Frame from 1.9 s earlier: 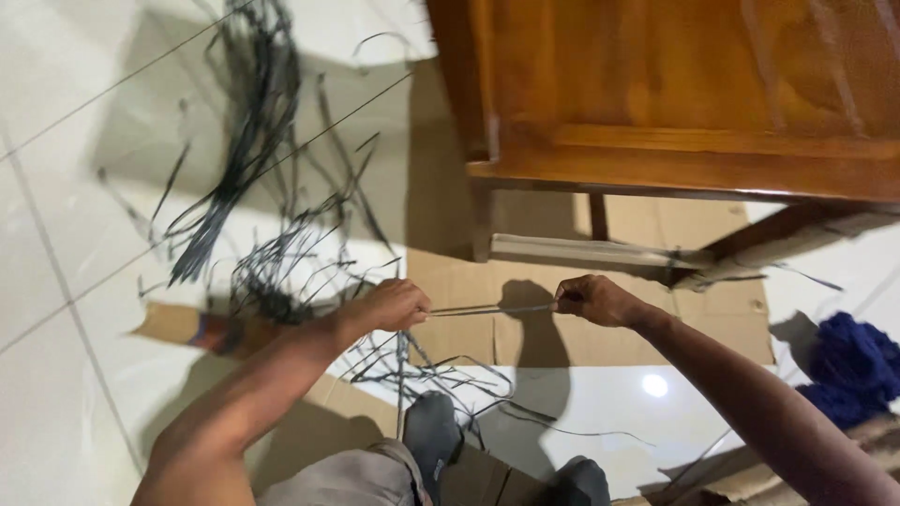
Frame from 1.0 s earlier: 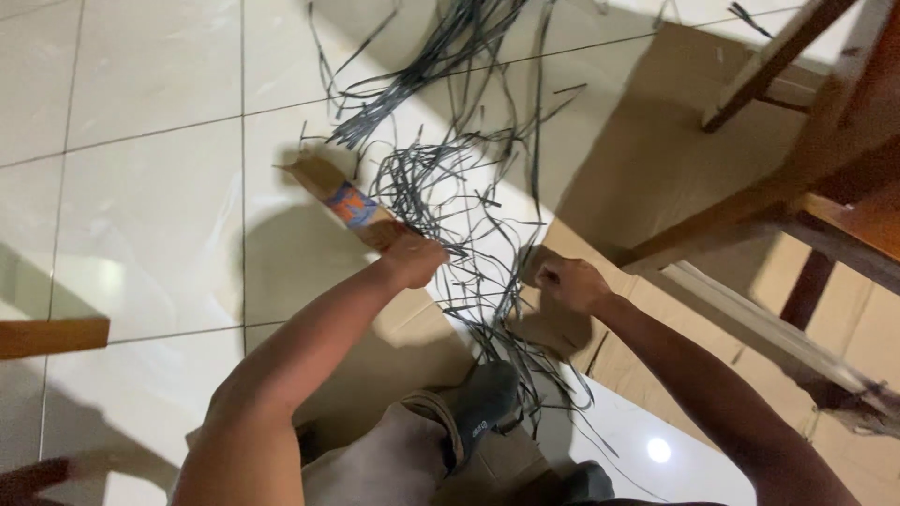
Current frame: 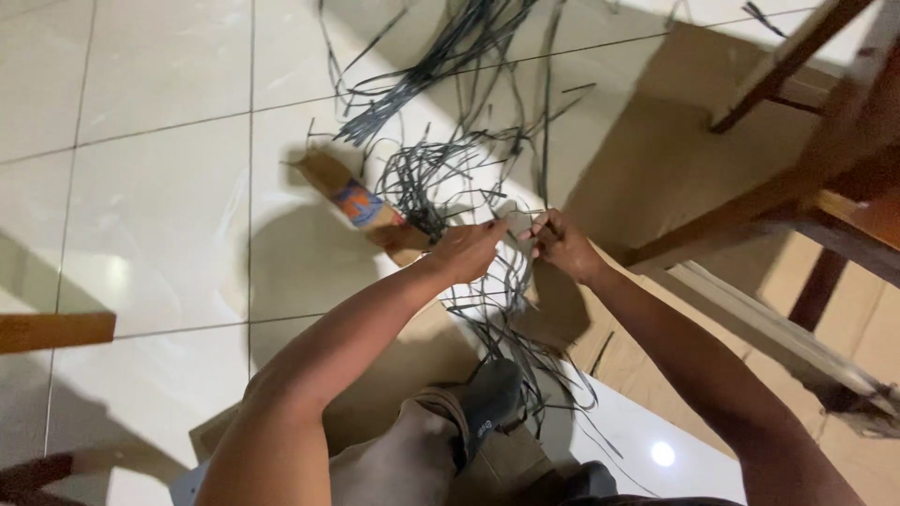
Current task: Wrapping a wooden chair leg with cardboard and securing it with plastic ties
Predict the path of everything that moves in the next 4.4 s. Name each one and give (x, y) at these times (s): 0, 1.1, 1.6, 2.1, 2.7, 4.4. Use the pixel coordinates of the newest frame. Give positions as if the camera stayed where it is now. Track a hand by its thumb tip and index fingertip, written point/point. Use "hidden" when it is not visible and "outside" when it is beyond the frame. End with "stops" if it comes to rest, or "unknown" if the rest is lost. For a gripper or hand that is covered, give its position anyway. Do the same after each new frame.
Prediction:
black plastic tie strip: (520, 214) (714, 394) (800, 412) (741, 426) (785, 379) (819, 362)
left hand: (487, 252)/(506, 226) (710, 366)/(691, 364) (786, 394)/(779, 391) (809, 370)/(825, 355) (795, 376)/(774, 344) (830, 357)/(824, 355)
right hand: (536, 228)/(532, 228) (751, 420)/(743, 412) (827, 424)/(809, 427) (746, 431)/(735, 438) (802, 376)/(803, 379) (821, 381)/(791, 378)

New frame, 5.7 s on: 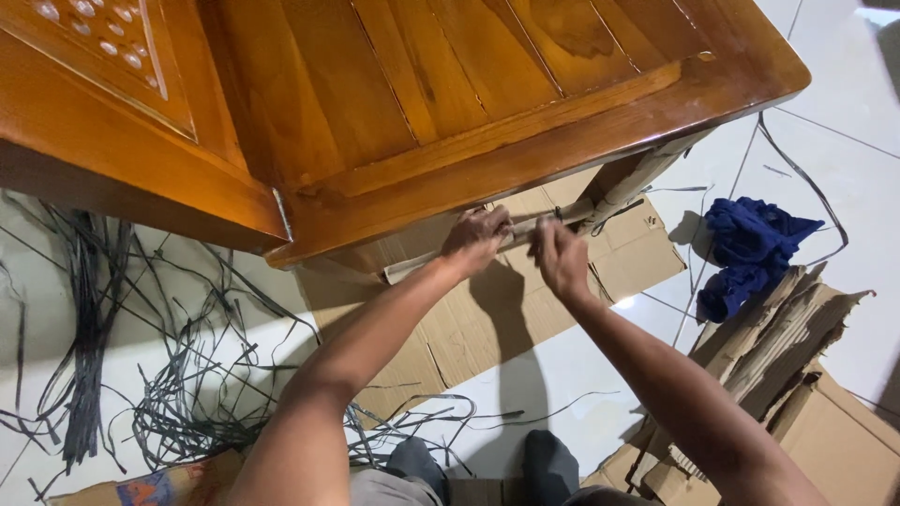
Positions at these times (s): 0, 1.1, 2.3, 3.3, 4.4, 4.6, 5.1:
left hand: (508, 231)/(505, 228) (515, 215)/(512, 218) (527, 226)/(530, 225) (509, 234)/(517, 228) (510, 226)/(515, 223) (508, 237)/(513, 229) (510, 235)/(512, 231)
right hand: (541, 219)/(527, 242) (521, 255)/(516, 262) (524, 253)/(529, 252) (522, 242)/(529, 244) (525, 237)/(525, 245) stops

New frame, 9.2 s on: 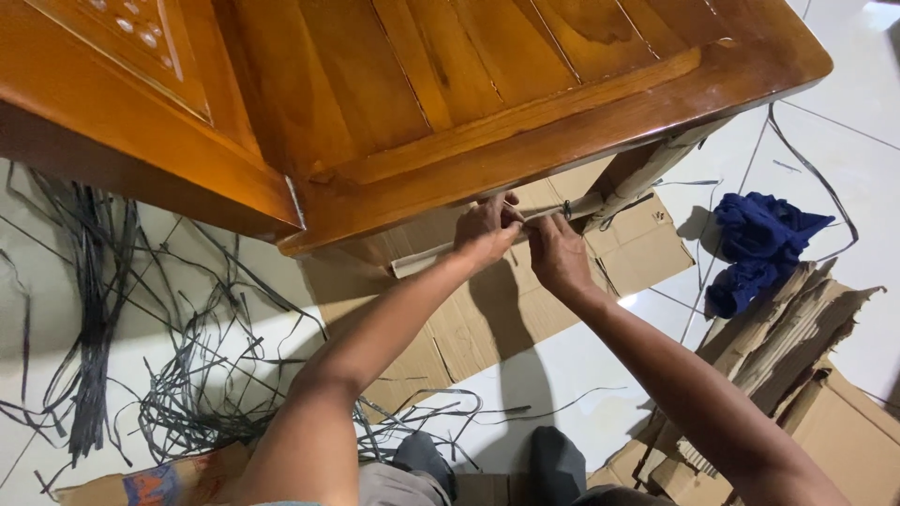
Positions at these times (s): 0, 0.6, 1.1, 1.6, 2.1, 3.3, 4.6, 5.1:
black plastic tie strip: (522, 222) (523, 225) (523, 225) (520, 227) (519, 228) (512, 244) stops
black plastic tie strip: hidden hidden hidden hidden hidden hidden (309, 349) (389, 322)
left hand: (516, 225)/(514, 206) (517, 234)/(517, 228) (514, 225)/(515, 226) (508, 216)/(505, 219) (505, 216)/(503, 217) (384, 331)/(391, 327) (302, 374)/(310, 361) (343, 341)/(348, 345)
right hand: (530, 230)/(530, 229) (529, 227)/(527, 238) (529, 231)/(531, 239) (525, 244)/(532, 246) (524, 251)/(529, 250) (484, 335)/(485, 334) (329, 345)/(320, 347) (444, 314)/(433, 309)

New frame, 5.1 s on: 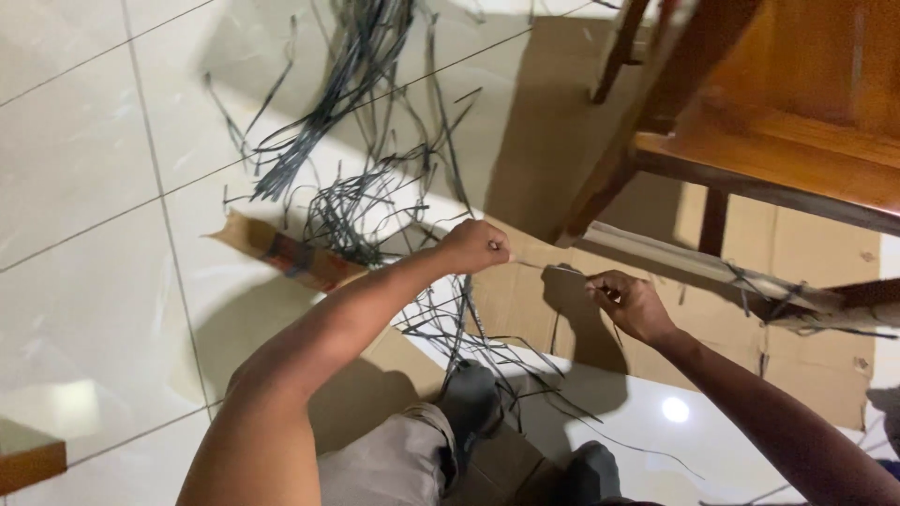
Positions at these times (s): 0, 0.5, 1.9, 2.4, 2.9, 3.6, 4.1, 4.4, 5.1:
black plastic tie strip: (548, 268) (617, 300) (620, 294) (610, 292) (615, 251) (627, 238) (631, 238) (634, 244) (632, 255)
left hand: (504, 256)/(503, 262) (600, 285)/(586, 289) (614, 269)/(611, 241) (614, 238)/(608, 243) (628, 227)/(638, 226) (624, 233)/(631, 229) (630, 231)/(639, 228) (627, 250)/(633, 247) (636, 244)/(641, 247)
right hand: (597, 295)/(590, 285) (621, 309)/(614, 301) (626, 269)/(622, 276) (619, 263)/(605, 274) (611, 270)/(609, 279) (636, 232)/(638, 236) (636, 232)/(636, 238) (639, 237)/(641, 236) (640, 278)/(631, 278)

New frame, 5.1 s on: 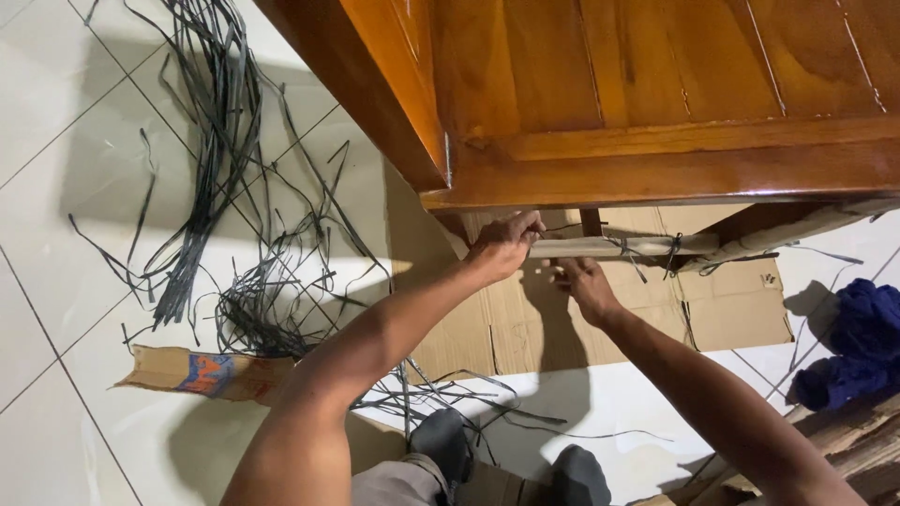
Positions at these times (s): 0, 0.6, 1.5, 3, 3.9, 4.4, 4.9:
left hand: (534, 234)/(539, 235) (528, 266)/(513, 268) (525, 249)/(523, 239) (525, 222)/(531, 217) (528, 233)/(533, 230) (511, 238)/(528, 226) (522, 244)/(524, 242)
right hand: (558, 258)/(552, 260) (552, 253)/(547, 241) (534, 262)/(533, 244) (529, 270)/(526, 262) (521, 254)/(525, 255) (526, 249)/(528, 250) (532, 270)/(539, 273)

